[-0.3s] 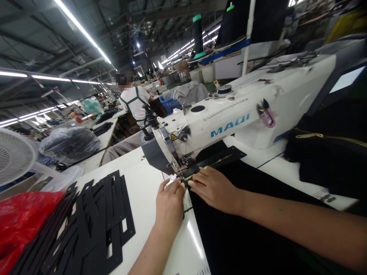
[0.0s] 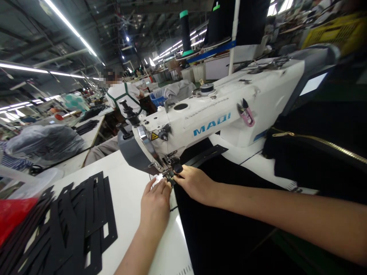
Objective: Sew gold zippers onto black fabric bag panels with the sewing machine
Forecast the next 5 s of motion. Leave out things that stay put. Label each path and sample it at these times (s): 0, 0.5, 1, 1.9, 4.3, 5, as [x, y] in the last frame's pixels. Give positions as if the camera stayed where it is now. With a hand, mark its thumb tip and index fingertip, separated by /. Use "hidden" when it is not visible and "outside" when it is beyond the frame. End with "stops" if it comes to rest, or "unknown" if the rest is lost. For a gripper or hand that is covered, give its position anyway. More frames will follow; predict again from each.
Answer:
black fabric panel with gold zipper: [235, 225] [224, 218] [222, 213] [223, 197] [229, 204] [230, 221]
left hand: [169, 188]/[174, 185] [170, 185]/[173, 186] [166, 185]/[171, 185] [175, 218]/[185, 217] [173, 212]/[181, 185] [171, 211]/[177, 191]
right hand: [179, 182]/[176, 182] [179, 179]/[176, 181] [178, 178]/[173, 181] [237, 253]/[215, 238] unknown

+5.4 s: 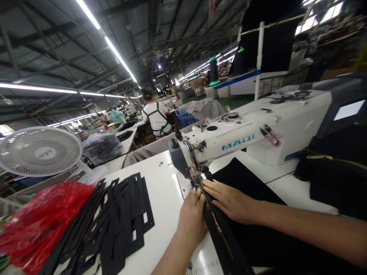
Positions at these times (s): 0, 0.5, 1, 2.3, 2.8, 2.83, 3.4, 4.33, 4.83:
black fabric panel with gold zipper: [255, 229] [248, 202] [244, 198] [231, 182] [230, 173] [230, 172] [229, 177] [222, 178] [218, 179]
left hand: [203, 211]/[207, 195] [200, 209]/[206, 195] [201, 215]/[210, 204] [195, 200]/[204, 194] [198, 210]/[204, 193] [197, 210]/[204, 194] [197, 210]/[204, 194] [192, 201]/[196, 201] [193, 200]/[199, 195]
right hand: [213, 200]/[201, 189] [214, 217]/[202, 204] [214, 210]/[208, 210] [216, 207]/[203, 206] [208, 189]/[204, 188] [207, 188]/[204, 187] [204, 183]/[199, 184] [233, 170]/[237, 171] [234, 176]/[226, 172]

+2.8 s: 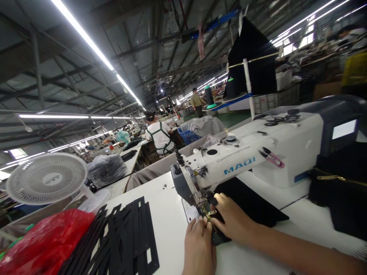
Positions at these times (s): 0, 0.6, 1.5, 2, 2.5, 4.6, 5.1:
black fabric panel with gold zipper: [241, 199] [240, 204] [232, 205] [228, 207] [235, 202] [254, 243] [245, 222]
left hand: [209, 247]/[215, 225] [208, 247]/[215, 226] [202, 235]/[206, 235] [203, 234]/[209, 227] [207, 229]/[212, 225] outside/[245, 272] [204, 260]/[201, 253]
right hand: [217, 218]/[214, 216] [214, 211]/[208, 212] [243, 195]/[249, 196] [245, 203]/[236, 198] [218, 225]/[206, 225] unknown

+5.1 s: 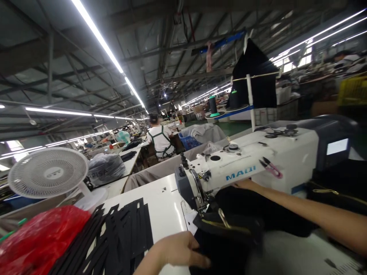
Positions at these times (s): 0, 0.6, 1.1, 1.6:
black fabric panel with gold zipper: [244, 225] [248, 229] [257, 259] [263, 268]
left hand: [203, 260]/[201, 254] [240, 251]/[247, 246] [202, 230]/[205, 224] [203, 222]/[207, 223]

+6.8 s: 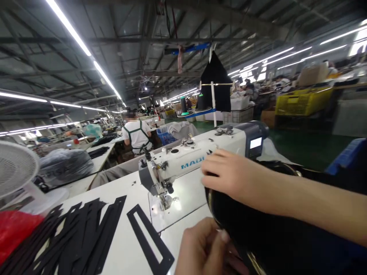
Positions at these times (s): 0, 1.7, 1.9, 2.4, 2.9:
black fabric panel with gold zipper: [270, 229] [216, 235] [215, 230] [214, 221] [214, 225]
left hand: [222, 228]/[224, 239] [187, 270]/[175, 217] [194, 271]/[177, 211] [194, 267]/[176, 208] [193, 268]/[176, 208]
right hand: [210, 184]/[211, 189] [195, 180]/[198, 182] [202, 180]/[208, 189] [219, 192]/[221, 190] [241, 205]/[240, 203]

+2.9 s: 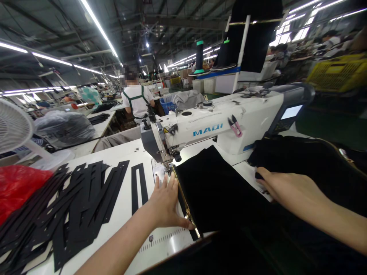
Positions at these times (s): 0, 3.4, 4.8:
black slotted zipper frame strip: [139, 191] [167, 225] [181, 202]
left hand: [197, 230]/[180, 176] [150, 199]/[156, 190] [165, 188]/[174, 179]

